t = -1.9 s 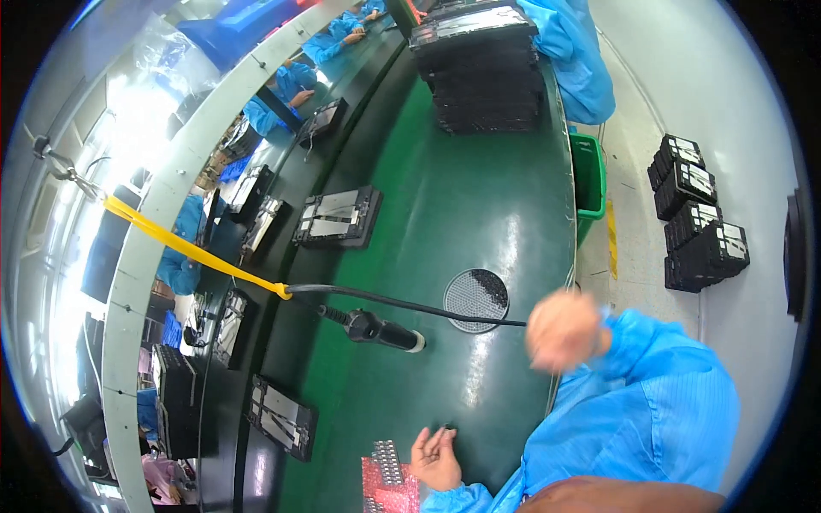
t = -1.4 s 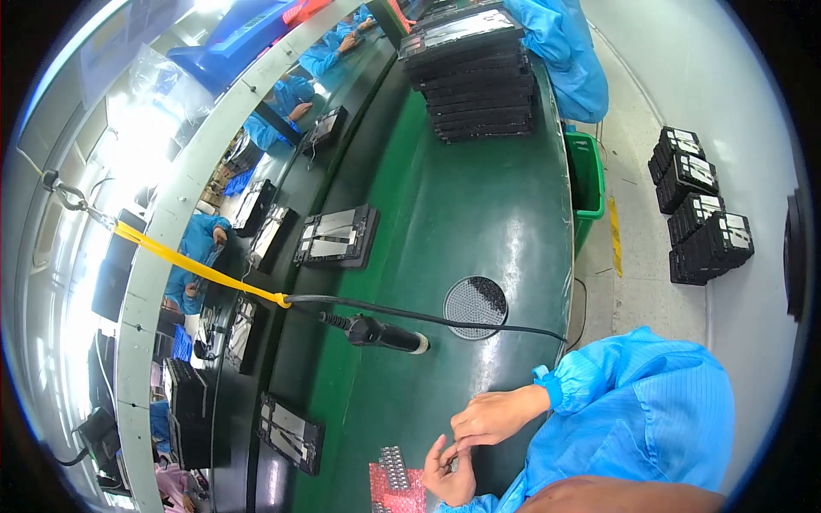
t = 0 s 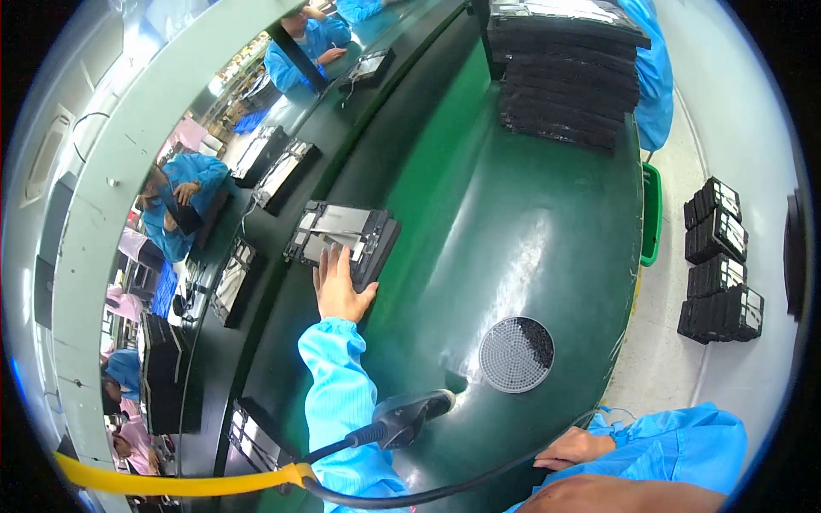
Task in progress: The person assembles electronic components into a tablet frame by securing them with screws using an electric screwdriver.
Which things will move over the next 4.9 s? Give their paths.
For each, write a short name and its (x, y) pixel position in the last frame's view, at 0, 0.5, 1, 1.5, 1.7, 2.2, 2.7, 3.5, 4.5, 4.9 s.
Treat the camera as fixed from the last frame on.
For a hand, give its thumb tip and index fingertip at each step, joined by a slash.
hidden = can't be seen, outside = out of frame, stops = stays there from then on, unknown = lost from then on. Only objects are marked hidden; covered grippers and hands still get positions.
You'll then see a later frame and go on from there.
black electric screwdriver: (410, 417) (410, 417) (410, 417) (410, 417) (410, 417) (434, 357) (509, 365) (489, 354) (505, 366) (514, 341)
black tablet frame with silver panel: (343, 241) (355, 339) (418, 454) (436, 443) (436, 443) (436, 443) (436, 443) (433, 437) (434, 456) (434, 456)
left hand: (373, 285)/(345, 248) (365, 402)/(350, 370) outside/(459, 503) (430, 501)/(426, 491) (391, 507)/(391, 496) (328, 445)/(330, 437) (460, 489)/(459, 486) (494, 468)/(488, 467) (442, 502)/(438, 499) (425, 500)/(423, 498)

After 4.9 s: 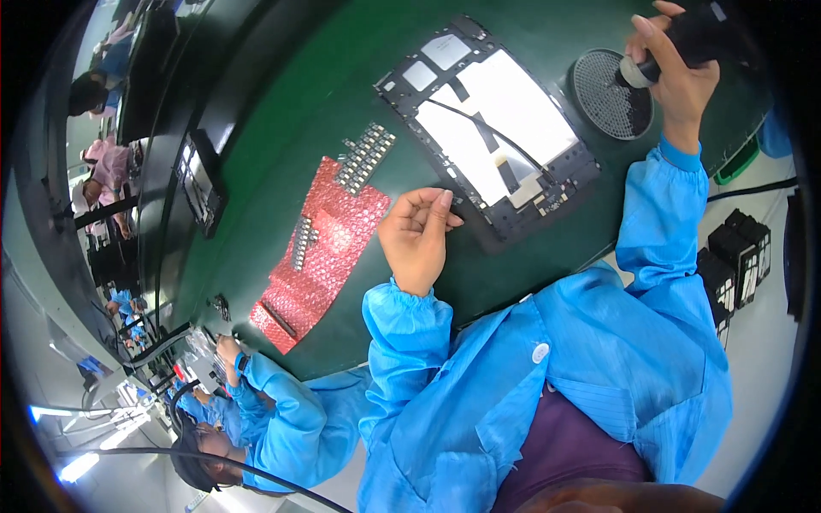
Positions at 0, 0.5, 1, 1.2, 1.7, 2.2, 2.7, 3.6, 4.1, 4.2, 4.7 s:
black electric screwdriver: (686, 41) (689, 44) (693, 43) (695, 46) (697, 42) (648, 56) (410, 34) (397, 60) (403, 71) (407, 71) outside
wide strip of metal brackets: (364, 158) (368, 150) (378, 162) (388, 163) (358, 174) stops
left hand: (448, 194)/(444, 192) (359, 149)/(342, 142) (371, 145)/(363, 143) (381, 155)/(372, 149) (408, 197)/(403, 194) (431, 128)/(426, 128) (435, 124)/(426, 124) (431, 129)/(432, 128) (420, 129)/(424, 128) (418, 130)/(423, 131) (425, 130)/(392, 107)
right hand: (645, 26)/(654, 6) (642, 28)/(649, 3) (643, 28)/(648, 7) (646, 29)/(652, 7) (645, 21)/outside (565, 58)/outside (369, 101)/(362, 52) (365, 124)/(356, 87) (360, 144)/(356, 105) (358, 144)/(360, 106) (519, 16)/outside

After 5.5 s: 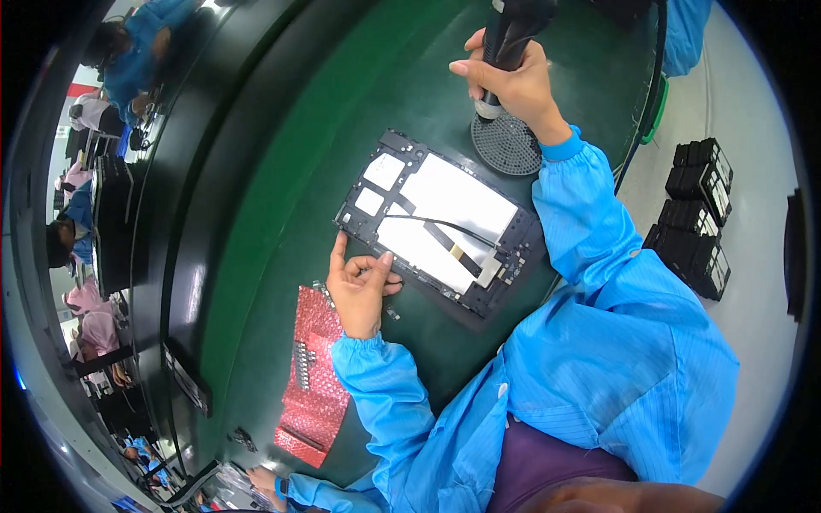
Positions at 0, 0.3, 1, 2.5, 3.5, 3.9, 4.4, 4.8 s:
black electric screwdriver: (509, 38) (506, 37) (396, 137) (341, 189) (361, 173) (434, 151) (500, 135) (524, 127)
left hand: (389, 256)/(343, 236) (389, 254)/(344, 235) (374, 241)/(352, 224) (380, 238)/(364, 219) (373, 246)/(357, 227) (429, 390)/(416, 387) (528, 438)/(530, 433) (579, 435)/(592, 427)
right hand: (457, 67)/(465, 48) (454, 70)/(466, 53) (348, 216)/(339, 173) (328, 271)/(314, 245) (332, 244)/(322, 213) unknown

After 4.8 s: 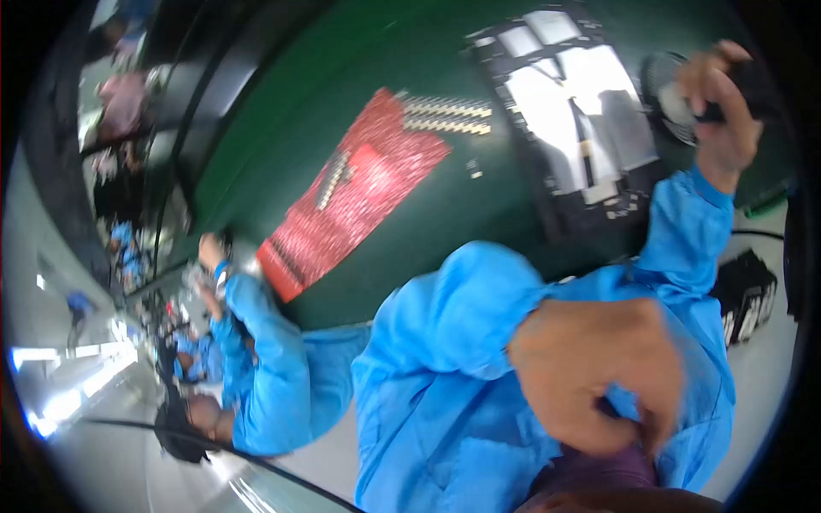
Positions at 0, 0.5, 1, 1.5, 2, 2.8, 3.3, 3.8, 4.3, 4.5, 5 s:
black electric screwdriver: (725, 100) (750, 91) (732, 81) (684, 59) (674, 47) (632, 52) (643, 14) (665, 2) (660, 9) (665, 10) (665, 14)
black tablet frame with silver panel: (571, 118) (594, 98) outside (288, 14) stops
left hand: (624, 431)/(641, 429) (585, 242)/(605, 212) (454, 2)/outside (421, 106)/(417, 93) (453, 158)/(451, 143) (494, 153)/(490, 145) (489, 133)/(495, 118) (509, 169)/(508, 150) (378, 176)/(364, 171) (356, 183)/(342, 179) (315, 184)/(322, 180)
right hand: (713, 69)/(714, 46) (711, 82)/(720, 43) (651, 88)/(663, 45) (612, 84)/(628, 36) (605, 74)/(610, 27) (585, 86)/(601, 66) (601, 61)/(628, 7) (628, 40)/outside (622, 47)/(635, 0) (622, 51)/(637, 2) (622, 54)/(638, 4)

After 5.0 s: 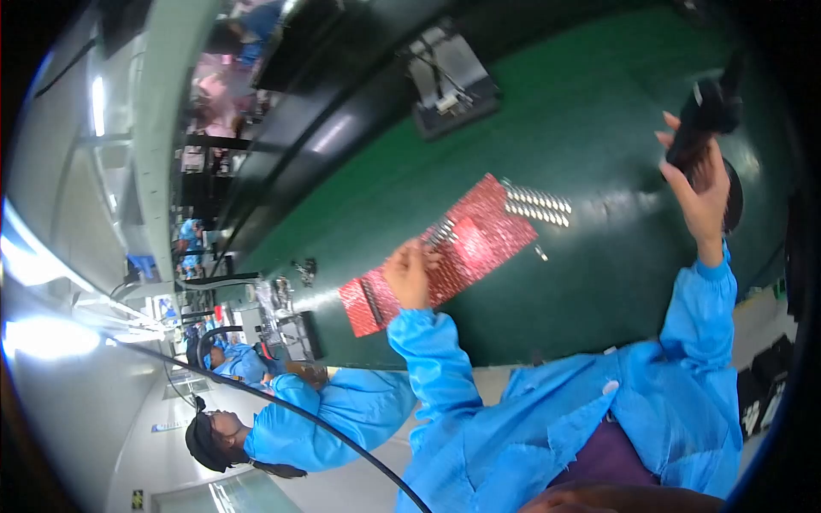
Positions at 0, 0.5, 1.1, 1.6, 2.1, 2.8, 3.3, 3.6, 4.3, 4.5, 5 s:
black electric screwdriver: (699, 126) (686, 103) (686, 103) (686, 103) (686, 103) (686, 103) (643, 156) (636, 178) (662, 155) (701, 148) (715, 137)
black tablet frame with silver panel: outside outside outside outside outside outside outside outside (615, 41) (611, 128) (618, 215)
small metal bracket: hidden (529, 233) (580, 227) (586, 208) (585, 212) hidden hidden hidden hidden hidden hidden
left hand: (413, 241)/(418, 239) (516, 235)/(514, 221) (574, 236)/(571, 213) (581, 236)/(578, 210) (580, 226)/(578, 201) (560, 216)/(558, 209) (569, 91)/(569, 84) (642, 53)/(624, 19) (587, 89)/(595, 53) (575, 209)/(595, 164) (610, 320)/(619, 284)
right hand: (667, 163)/(682, 116) (697, 177)/(713, 162) (594, 234)/(593, 231) (597, 208)/(588, 212) (592, 221)/(585, 225) (679, 172)/(717, 148) (663, 185)/(665, 136) (660, 207)/(660, 164) (678, 183)/(678, 149) (703, 177)/(704, 146) (683, 162)/(689, 134)

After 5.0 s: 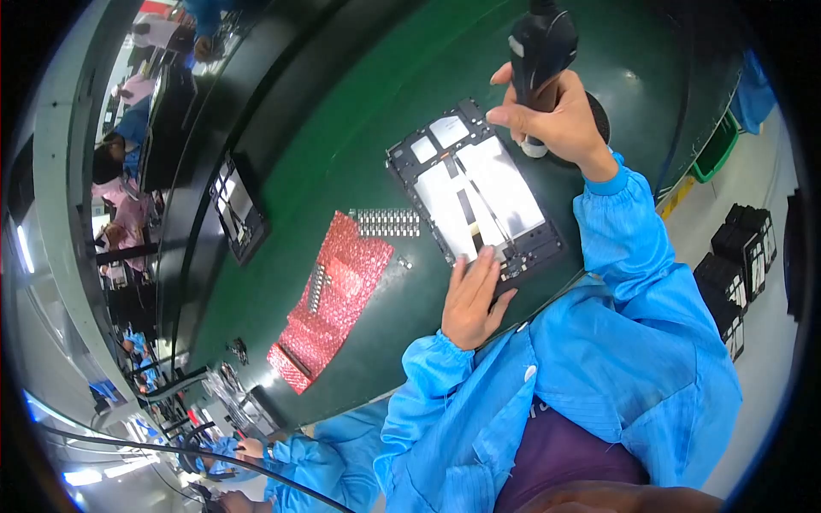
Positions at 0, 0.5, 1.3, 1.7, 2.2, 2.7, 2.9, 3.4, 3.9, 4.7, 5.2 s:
black electric screwdriver: (539, 71) (589, 54) (601, 54) (594, 54) (577, 55) (598, 59) (593, 62) (606, 58) (590, 58) (394, 113) (396, 117)
left hand: (509, 294)/(497, 259) (505, 269)/(502, 246) (447, 231)/(414, 186) (456, 218)/(437, 186) (442, 230)/(439, 219) (423, 211)/(421, 208) (418, 202)/(416, 200) (424, 201)/(419, 199) (459, 216)/(430, 197) (481, 218)/(433, 194) unknown
right hand: (494, 119)/(497, 86) (541, 66)/(556, 38) (555, 63)/(562, 43) (548, 65)/(557, 46) (537, 71)/(544, 51) (558, 65)/(572, 43) (623, 103)/(622, 70) (560, 64)/(573, 44) (522, 84)/(527, 47) (358, 167)/(357, 139) (360, 173)/(358, 146)

